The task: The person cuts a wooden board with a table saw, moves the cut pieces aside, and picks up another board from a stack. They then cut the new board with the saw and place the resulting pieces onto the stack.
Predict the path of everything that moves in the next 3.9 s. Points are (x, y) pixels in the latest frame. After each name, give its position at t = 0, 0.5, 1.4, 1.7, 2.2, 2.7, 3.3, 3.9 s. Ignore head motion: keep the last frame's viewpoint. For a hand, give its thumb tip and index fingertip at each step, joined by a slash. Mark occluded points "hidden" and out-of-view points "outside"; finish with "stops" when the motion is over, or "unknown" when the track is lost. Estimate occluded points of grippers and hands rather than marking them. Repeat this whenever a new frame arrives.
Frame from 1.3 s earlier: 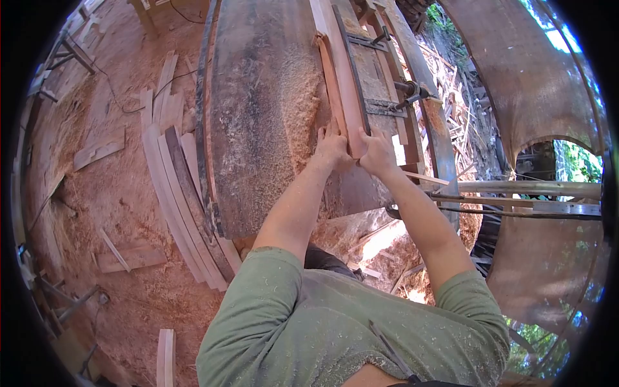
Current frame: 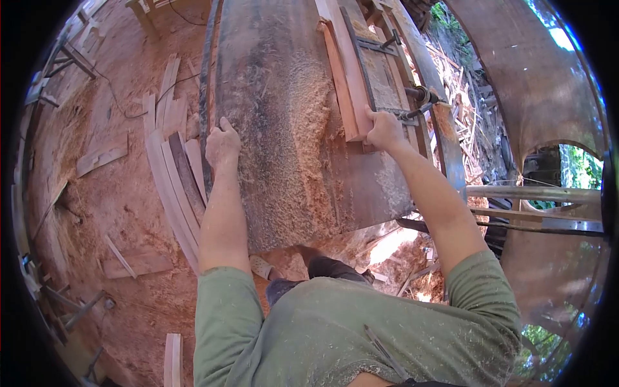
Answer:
long pinkish wooden board: (344, 56) (345, 41) (341, 17) (340, 14) (340, 19) (338, 18) (332, 8) outside
short reddish wooden offcut strip: (339, 80) (340, 70) (338, 53) (337, 49) (335, 52) (330, 54) (310, 41) (223, 75)
left hand: (223, 119)/(217, 133) (226, 118)/(218, 134) (226, 48)/(223, 56) (293, 17)/(285, 23) (332, 14)/(314, 15) (331, 16)/(317, 18) (294, 2)/(287, 6) (227, 58)/(218, 71)
right hand: (370, 141)/(368, 106) (368, 124)/(365, 93) (372, 103)/(364, 82) (371, 99)/(363, 82) (371, 95)/(361, 77) (368, 85)/(358, 68) (360, 60)/(351, 44) (344, 35)/(341, 16)

